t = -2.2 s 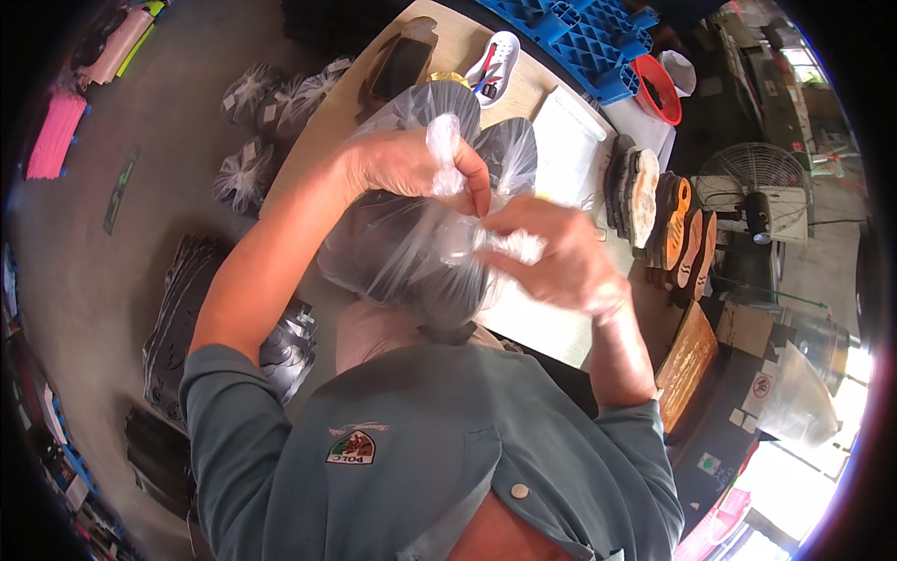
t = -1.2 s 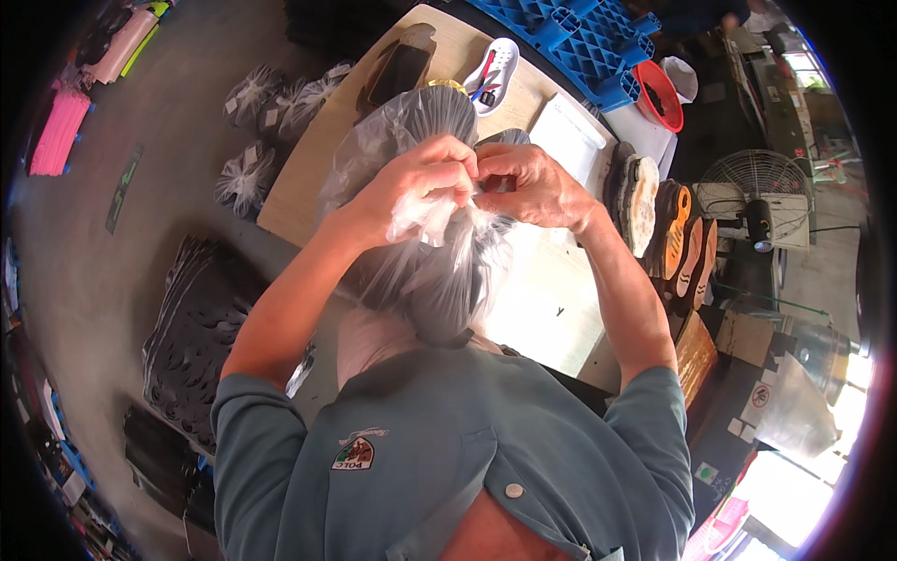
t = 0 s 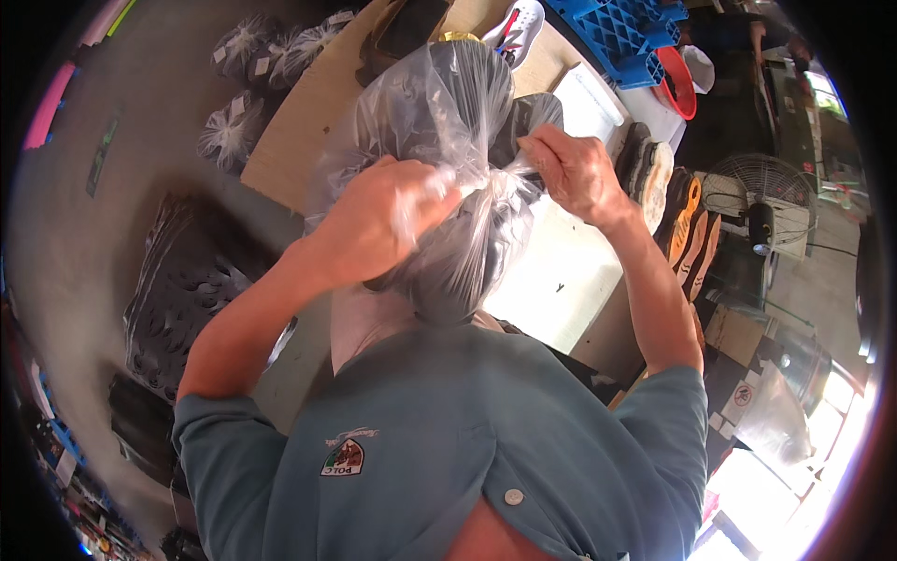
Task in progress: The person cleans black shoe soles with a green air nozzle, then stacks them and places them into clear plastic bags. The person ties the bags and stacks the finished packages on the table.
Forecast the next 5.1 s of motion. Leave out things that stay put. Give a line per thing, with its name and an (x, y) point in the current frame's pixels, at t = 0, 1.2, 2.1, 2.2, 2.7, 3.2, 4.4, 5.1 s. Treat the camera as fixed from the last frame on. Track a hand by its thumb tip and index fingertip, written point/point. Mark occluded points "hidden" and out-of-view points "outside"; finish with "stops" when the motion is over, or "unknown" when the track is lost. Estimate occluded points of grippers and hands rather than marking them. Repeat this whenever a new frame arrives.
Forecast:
left hand: (459, 199)/(433, 211) (499, 168)/(508, 162) (501, 177)/(502, 174) (495, 185)/(496, 176) (510, 161)/(507, 158) (495, 162)/(496, 160) (478, 166)/(469, 162) (467, 218)/(482, 179)
right hand: (526, 146)/(532, 146) (519, 206)/(520, 185) (522, 205)/(518, 194) (514, 225)/(511, 202) (501, 174)/(501, 146) (499, 166)/(506, 130) (519, 153)/(516, 150) (531, 155)/(534, 156)

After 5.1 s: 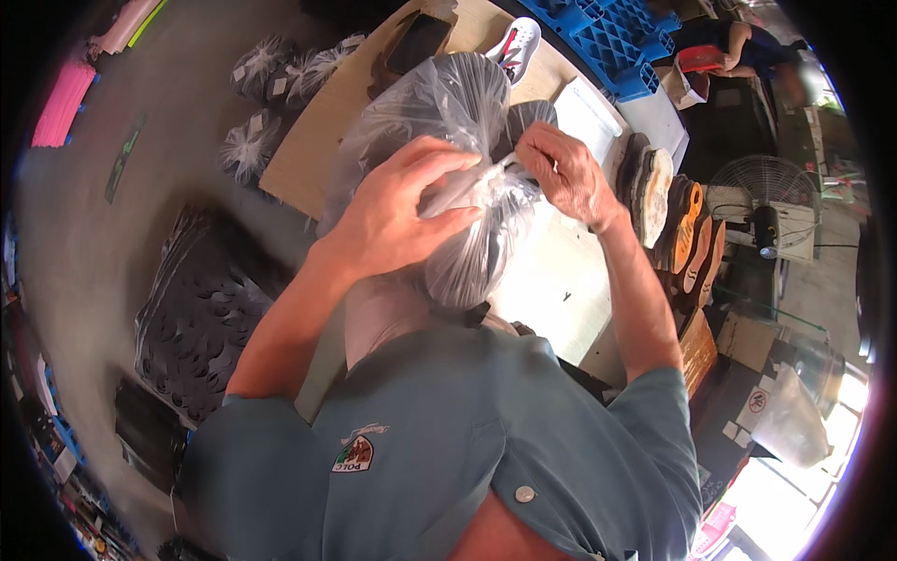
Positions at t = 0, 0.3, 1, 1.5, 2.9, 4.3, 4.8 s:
clear plastic bag of black shoe soles: (446, 180) (445, 174) (473, 187) (479, 192) (438, 199) (159, 180) (172, 159)
left hand: (467, 208)/(478, 171) (484, 201)/(506, 168) (460, 172)/(499, 148) (471, 164)/(488, 142) (466, 241)/(496, 236) (145, 205)/(146, 202) (156, 174)/(161, 170)
right hand: (525, 153)/(529, 155) (567, 189)/(564, 182) (471, 296)/(467, 293) (486, 290)/(472, 295) (461, 274)/(451, 245) (356, 136)/(380, 116) (365, 155)/(393, 136)

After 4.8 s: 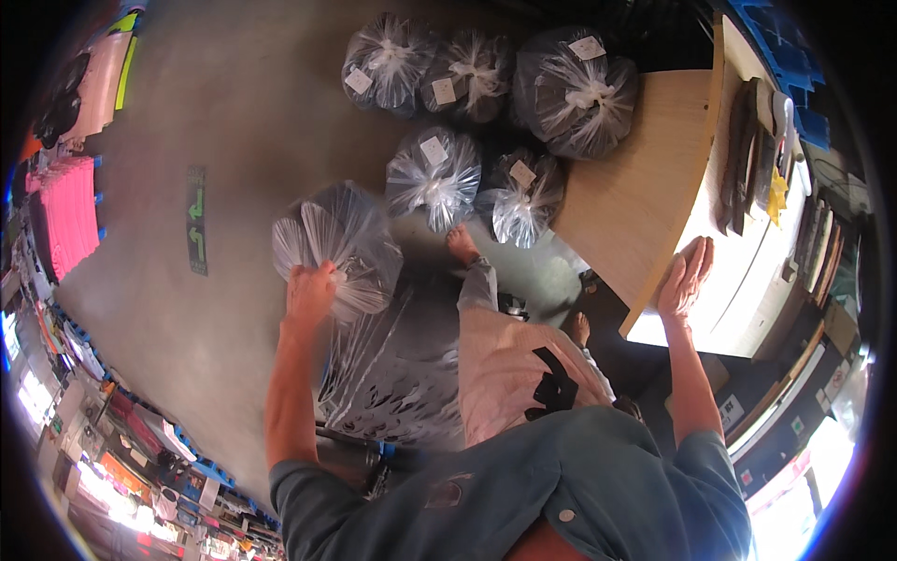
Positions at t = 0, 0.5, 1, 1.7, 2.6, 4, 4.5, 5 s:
clear plastic bag of black shoe soles: (338, 250) (353, 176) (361, 163) (363, 161) (357, 168) (464, 73) (497, 57) (475, 51)
left hand: (327, 281)/(330, 271) (355, 196)/(357, 192) (360, 183)/(365, 177) (365, 184)/(368, 172) (354, 211)/(358, 200) (432, 87)/(448, 78) (501, 67)/(514, 54) (470, 55)/(482, 43)
right hand: (680, 258)/(702, 237) (690, 273)/(710, 250) (687, 278)/(710, 252) (689, 280)/(711, 255) (689, 277)/(710, 252) (662, 267)/(693, 242) stops

